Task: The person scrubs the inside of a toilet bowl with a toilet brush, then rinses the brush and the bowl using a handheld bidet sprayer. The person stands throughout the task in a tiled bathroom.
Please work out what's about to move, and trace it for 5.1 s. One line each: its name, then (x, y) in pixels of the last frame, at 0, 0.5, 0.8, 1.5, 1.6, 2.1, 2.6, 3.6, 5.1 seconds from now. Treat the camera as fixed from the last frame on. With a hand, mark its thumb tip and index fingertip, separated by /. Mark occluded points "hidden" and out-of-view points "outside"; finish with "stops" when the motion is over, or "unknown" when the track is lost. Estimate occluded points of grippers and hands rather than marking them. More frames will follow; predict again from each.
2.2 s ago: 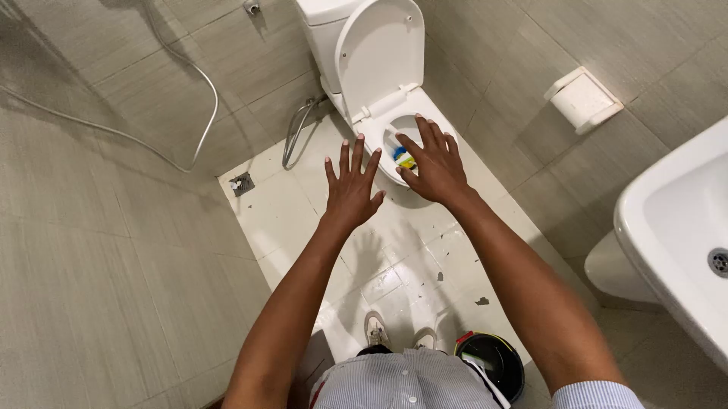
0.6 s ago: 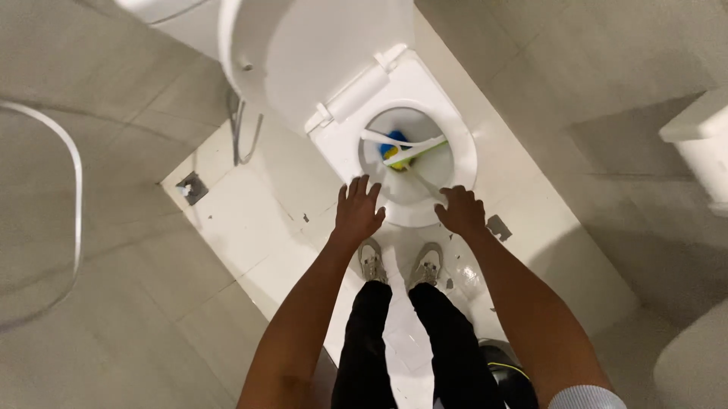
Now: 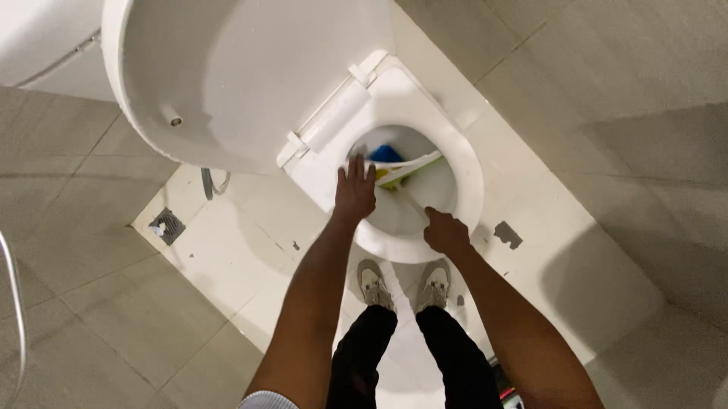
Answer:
blue and yellow toilet brush: (403, 192) (396, 188) (393, 197) (410, 190) (398, 196) (381, 189) stops
white and green squeegee: (392, 166) (354, 177) (351, 183) (348, 189) (353, 193) (405, 191) (530, 277) outside outside
left hand: (366, 191)/(370, 164) (349, 217)/(338, 203) (345, 234)/(334, 214) (344, 248)/(336, 224) (348, 249)/(342, 229) (405, 256)/(392, 228) (519, 388)/(530, 353) outside outside
right hand: (431, 229)/(428, 207) (426, 231)/(426, 213) (428, 239)/(422, 222) (435, 241)/(436, 227) (428, 248)/(431, 232) (431, 243)/(428, 231) (544, 356)/(540, 324) unknown

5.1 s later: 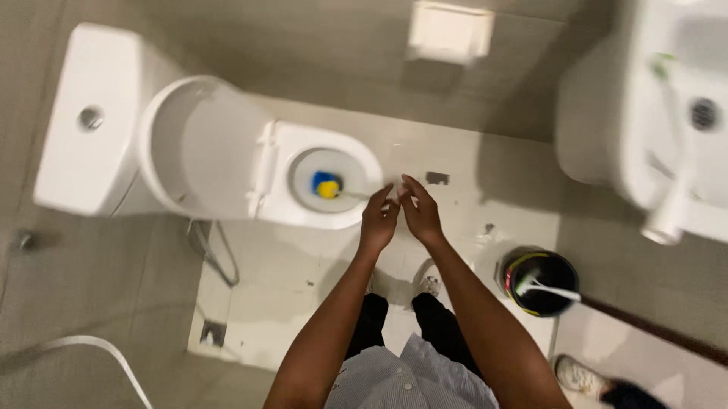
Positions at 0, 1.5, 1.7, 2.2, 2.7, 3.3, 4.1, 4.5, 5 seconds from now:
blue and yellow toilet brush: (344, 193) (350, 195) (357, 200) (354, 191) (342, 166) (289, 126) (269, 112) (302, 96) (356, 188)
white toilet seat: (325, 180) (325, 180) (325, 180) (325, 180) (306, 159) (253, 148) (220, 138) (203, 130) (214, 138)
left hand: (395, 204)/(391, 184) (334, 217)/(321, 205) (336, 218)/(324, 204) (334, 214)/(328, 196) (315, 214)/(308, 193) (246, 202)/(235, 197) (209, 187)/(188, 181) (197, 181)/(169, 177) (318, 212)/(305, 191)
right hand: (402, 191)/(405, 175) (346, 191)/(339, 187) (363, 183)/(352, 179) (359, 189)/(351, 177) (354, 181)/(337, 165) (294, 168)/(281, 152) (264, 179)/(259, 161) (294, 171)/(289, 152) (337, 185)/(334, 180)

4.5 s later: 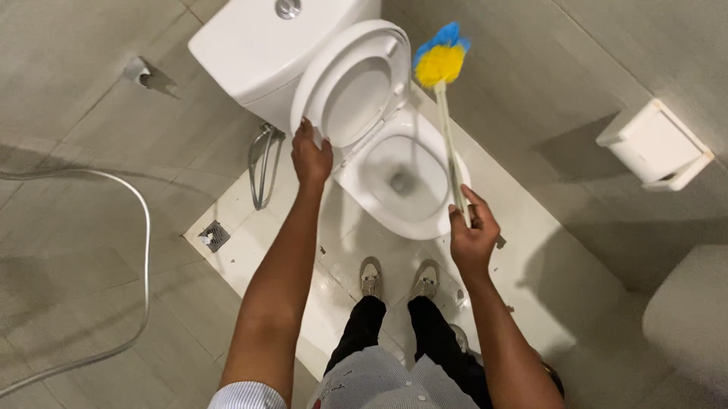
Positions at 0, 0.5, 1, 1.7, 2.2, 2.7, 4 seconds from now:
blue and yellow toilet brush: (446, 119) (420, 215) (408, 202) (408, 201) (419, 196) (418, 193) (413, 199)
white toilet seat: (356, 93) (362, 108) stops
left hand: (326, 140)/(304, 118) (399, 238)/(401, 211) (404, 233)/(407, 206) (403, 233)/(402, 211) (400, 234)/(399, 212) (411, 229)/(409, 205) (413, 229)/(409, 202)
right hand: (452, 209)/(462, 187) (444, 231)/(441, 223) (418, 216)/(415, 207) (420, 210)/(416, 212) (442, 196)/(435, 204) (425, 203)/(419, 211) (425, 207)/(420, 208)

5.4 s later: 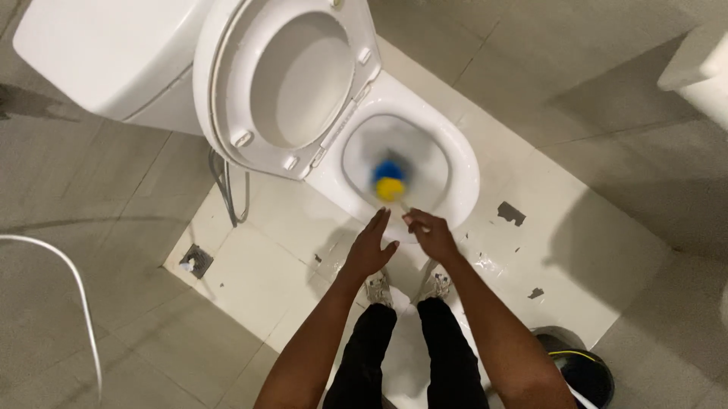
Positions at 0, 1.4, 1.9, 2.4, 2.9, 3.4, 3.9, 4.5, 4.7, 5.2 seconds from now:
blue and yellow toilet brush: (400, 201) (413, 214) (418, 210) (419, 197) (424, 185) (424, 180) (419, 191) (398, 185) (389, 193) (386, 194)
left hand: (398, 245)/(388, 208) (400, 251)/(397, 215) (398, 252)/(392, 213) (408, 255)/(398, 218) (422, 249)/(411, 215) (424, 233)/(409, 200) (428, 244)/(413, 213) (400, 251)/(388, 223) (397, 250)/(386, 224) (394, 256)/(385, 228)
right hand: (408, 221)/(407, 211) (403, 231)/(429, 245) (415, 219)/(429, 235) (436, 210)/(433, 222) (435, 208)/(435, 210) (429, 207)/(432, 211) (459, 186)/(454, 193) (433, 189)/(431, 188) (417, 206)/(411, 199) (435, 201)/(427, 195)

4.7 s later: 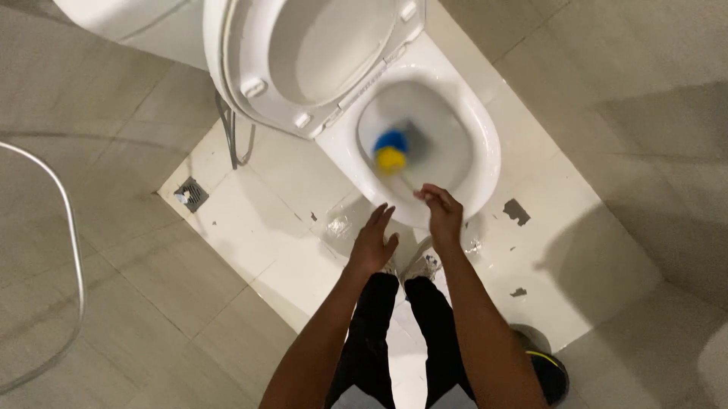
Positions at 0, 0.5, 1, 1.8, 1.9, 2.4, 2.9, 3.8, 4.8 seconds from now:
blue and yellow toilet brush: (403, 176) (399, 176) (421, 179) (447, 172) (437, 158) (422, 178) (403, 183) (392, 183) (436, 157)
left hand: (398, 237)/(392, 207) (393, 241)/(390, 211) (399, 239)/(397, 208) (398, 243)/(399, 216) (397, 246)/(399, 219) (402, 242)/(402, 214) (399, 242)/(396, 210) (404, 234)/(396, 197) (407, 228)/(405, 198)
right hand: (428, 195)/(424, 187) (449, 196)/(442, 188) (441, 198)/(434, 194) (440, 202)/(438, 203) (443, 197)/(439, 195) (441, 207)/(433, 204) (448, 195)/(433, 199) (422, 211)/(416, 202) (448, 182)/(446, 171)

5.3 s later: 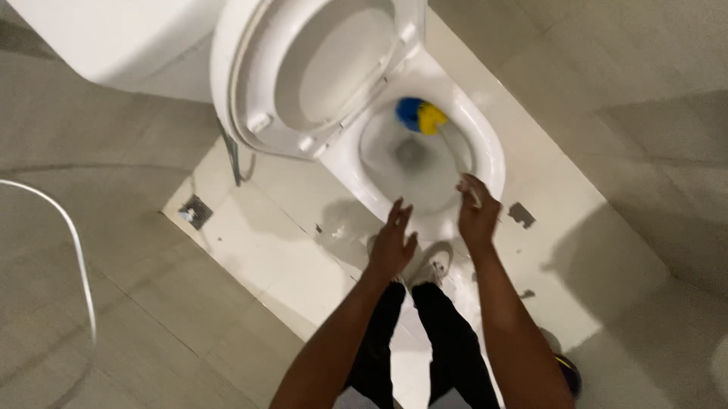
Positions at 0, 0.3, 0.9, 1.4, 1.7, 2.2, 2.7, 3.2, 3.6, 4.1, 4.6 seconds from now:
blue and yellow toilet brush: (446, 141) (397, 190) (413, 189) (392, 185) (411, 203) (420, 198) (403, 195) (415, 194) (413, 199) (459, 183) (453, 132)
left hand: (414, 236)/(408, 208) (404, 247)/(399, 219) (405, 247)/(400, 217) (405, 248)/(400, 220) (406, 251)/(401, 223) (406, 252)/(401, 225) (411, 257)/(402, 220) (410, 259)/(401, 222) (409, 257)/(401, 223) (407, 259)/(402, 228) (410, 256)/(402, 230)
right hand: (466, 189)/(464, 174) (444, 210)/(435, 210) (424, 212)/(425, 220) (434, 211)/(430, 217) (439, 222)/(437, 223) (463, 203)/(458, 205) (431, 224)/(431, 230) (413, 225)/(417, 222) (425, 215)/(426, 215) (461, 237)/(457, 223) (481, 180)/(473, 167)

